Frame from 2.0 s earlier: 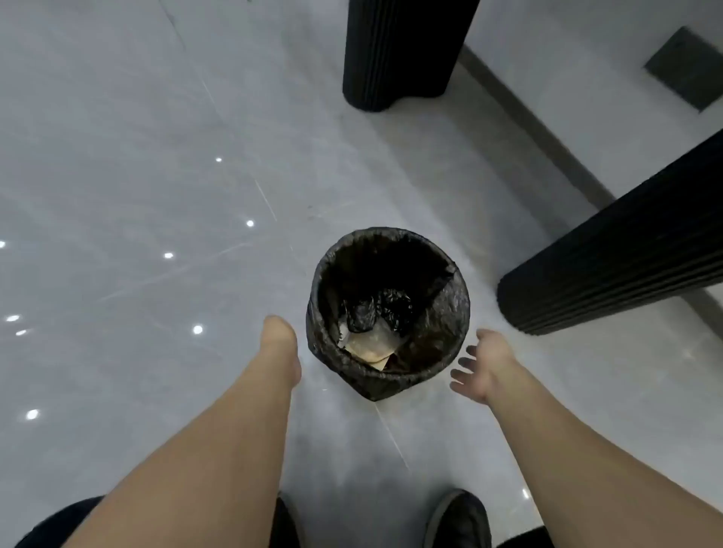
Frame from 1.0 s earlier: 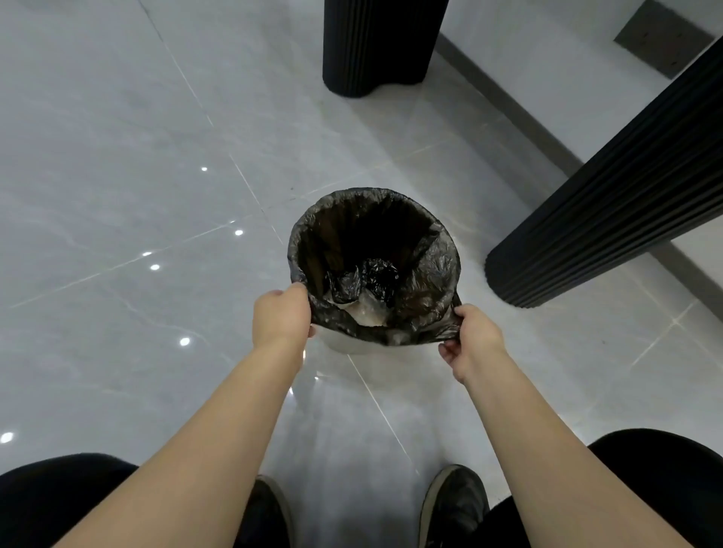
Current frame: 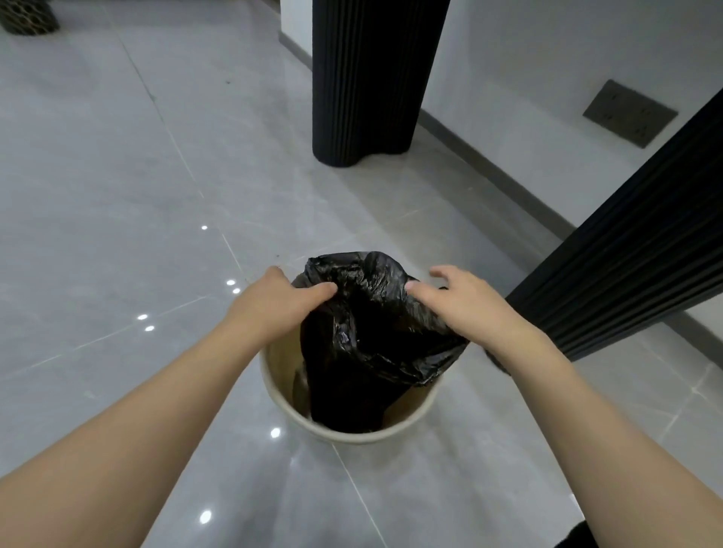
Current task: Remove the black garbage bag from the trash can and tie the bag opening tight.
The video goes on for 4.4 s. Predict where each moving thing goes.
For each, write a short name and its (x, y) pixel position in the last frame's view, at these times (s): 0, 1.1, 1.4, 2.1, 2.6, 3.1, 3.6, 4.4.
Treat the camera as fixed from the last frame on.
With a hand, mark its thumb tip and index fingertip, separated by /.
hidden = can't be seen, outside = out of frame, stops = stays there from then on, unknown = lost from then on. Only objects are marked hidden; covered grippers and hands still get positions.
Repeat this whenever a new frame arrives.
black garbage bag: (368, 333) (355, 352) (343, 353) (201, 145) (197, 343) (222, 333) (218, 323) (161, 358)
left hand: (334, 279)/(289, 293) (277, 394)/(299, 337) (286, 306)/(293, 310) outside (95, 400)/(103, 406) (128, 375)/(138, 367) (201, 344)/(155, 268) (96, 384)/(102, 383)
right hand: (408, 284)/(427, 275) (400, 376)/(390, 270) (391, 358)/(374, 277) (211, 64)/(179, 68) (235, 251)/(230, 246) (240, 234)/(238, 219) (191, 292)/(239, 244) (214, 281)/(212, 282)

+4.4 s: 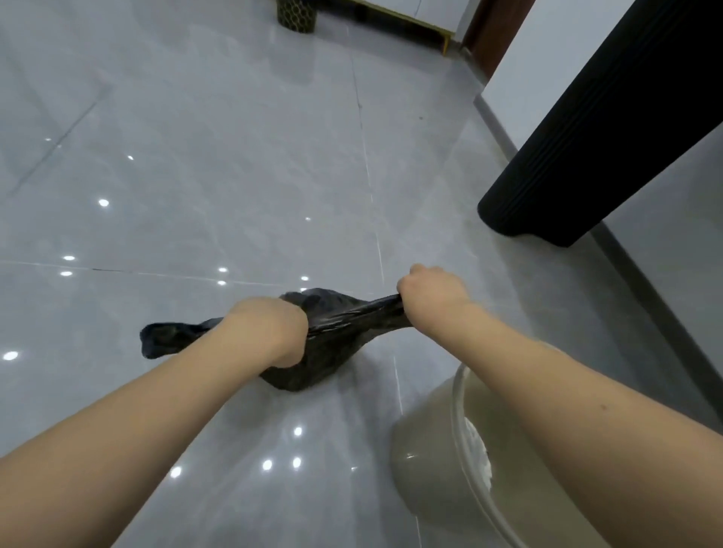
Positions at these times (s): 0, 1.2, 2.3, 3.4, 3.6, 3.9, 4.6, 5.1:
black garbage bag: (328, 337) (294, 378) (406, 340) (334, 386) (335, 386) (346, 396) (363, 405) (363, 398)
left hand: (284, 334)/(283, 334) (245, 422)/(252, 433) (328, 428)/(339, 431) (323, 336)/(329, 348) (335, 342)/(333, 339) (334, 357)/(347, 350) (351, 374)/(367, 363) (334, 388)/(342, 358)
right hand: (420, 294)/(409, 293) (353, 348)/(353, 357) (447, 265)/(440, 249) (361, 360)/(359, 346) (366, 360)/(353, 343) (362, 370)/(368, 375) (370, 367)/(377, 383) (378, 359)/(381, 366)

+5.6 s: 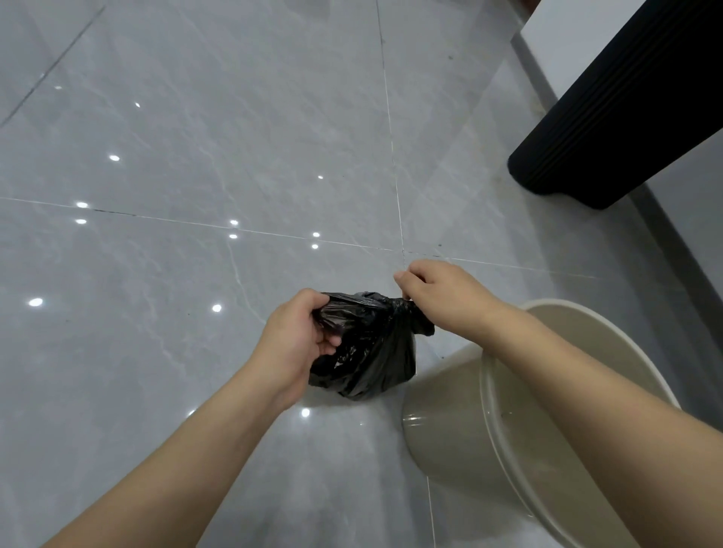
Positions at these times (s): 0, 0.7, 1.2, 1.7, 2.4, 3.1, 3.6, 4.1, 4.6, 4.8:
black garbage bag: (368, 345) (356, 340) (336, 313) (323, 319) (321, 350) (333, 361) (342, 372) (344, 383) stops
left hand: (324, 301)/(341, 313) (302, 303)/(290, 331) (328, 334)/(319, 348) (320, 286)/(319, 294) (334, 280)/(332, 294) (321, 324)/(319, 303) (339, 349)/(334, 352) stops
right hand: (399, 270)/(416, 299) (393, 293)/(434, 326) (365, 308)/(350, 301) (303, 326)/(316, 333) (336, 342)/(349, 351) (357, 341)/(353, 333) (349, 357)/(353, 361) (361, 352)/(368, 361) (370, 354)/(369, 367) (362, 354)/(363, 357)

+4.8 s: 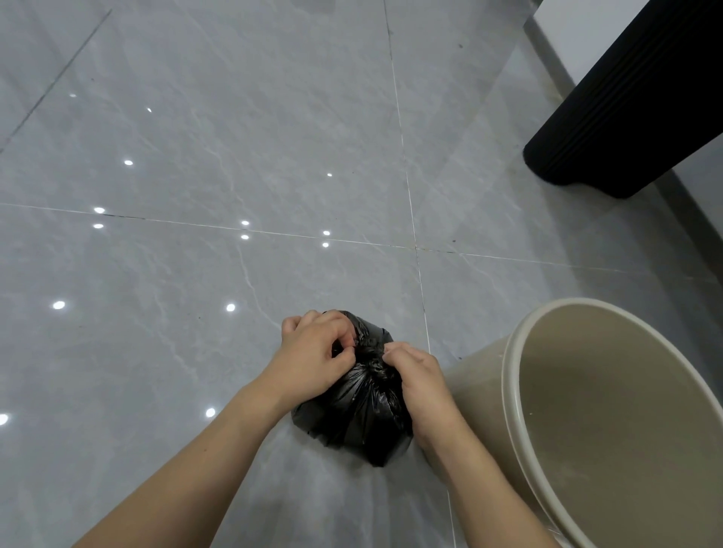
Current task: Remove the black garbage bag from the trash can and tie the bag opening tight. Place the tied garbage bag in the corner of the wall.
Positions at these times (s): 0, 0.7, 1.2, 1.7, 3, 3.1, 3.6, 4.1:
black garbage bag: (358, 390) (360, 392) (361, 387) (348, 375) (387, 232) (431, 178) outside hidden
left hand: (352, 349)/(349, 353) (340, 352)/(354, 337) (336, 322)/(348, 340) (296, 323)/(296, 347) (339, 167)/(358, 185) (382, 96)/(401, 123) outside unknown
right hand: (377, 359)/(378, 361) (395, 360)/(382, 354) (403, 371)/(399, 333) (399, 365)/(389, 359) (449, 215)/(431, 212) (511, 155)/(488, 152) outside unknown

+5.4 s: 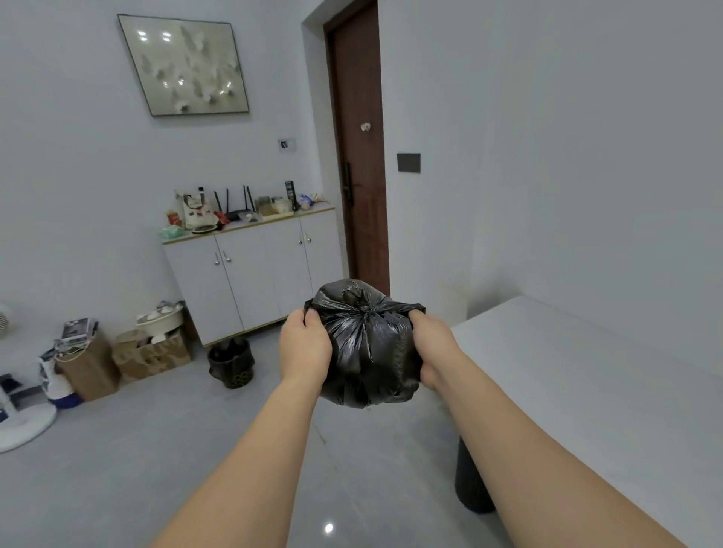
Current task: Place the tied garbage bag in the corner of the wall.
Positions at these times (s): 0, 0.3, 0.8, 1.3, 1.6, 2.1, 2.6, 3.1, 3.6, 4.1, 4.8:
black garbage bag: (367, 345) (304, 307) (226, 267) (223, 246) (223, 233) (225, 223) (275, 228) (325, 244) (381, 278) (415, 369) (413, 370)
left hand: (306, 308)/(317, 324) (251, 280)/(262, 294) (191, 252)/(201, 263) (198, 234)/(205, 240) (202, 223)/(209, 228) (213, 214)/(217, 217) (272, 219)/(275, 222) (327, 235)/(330, 239) (379, 268)/(380, 273) (413, 357)/(414, 361) (414, 367)/(416, 368)
right hand: (405, 316)/(392, 311) (339, 283)/(329, 283) (255, 246)/(248, 248) (245, 234)/(239, 235) (242, 221)/(236, 223) (243, 216)/(240, 216) (290, 224)/(288, 225) (339, 241)/(338, 240) (394, 277)/(392, 278) (427, 371)/(425, 369) (430, 379)/(432, 382)

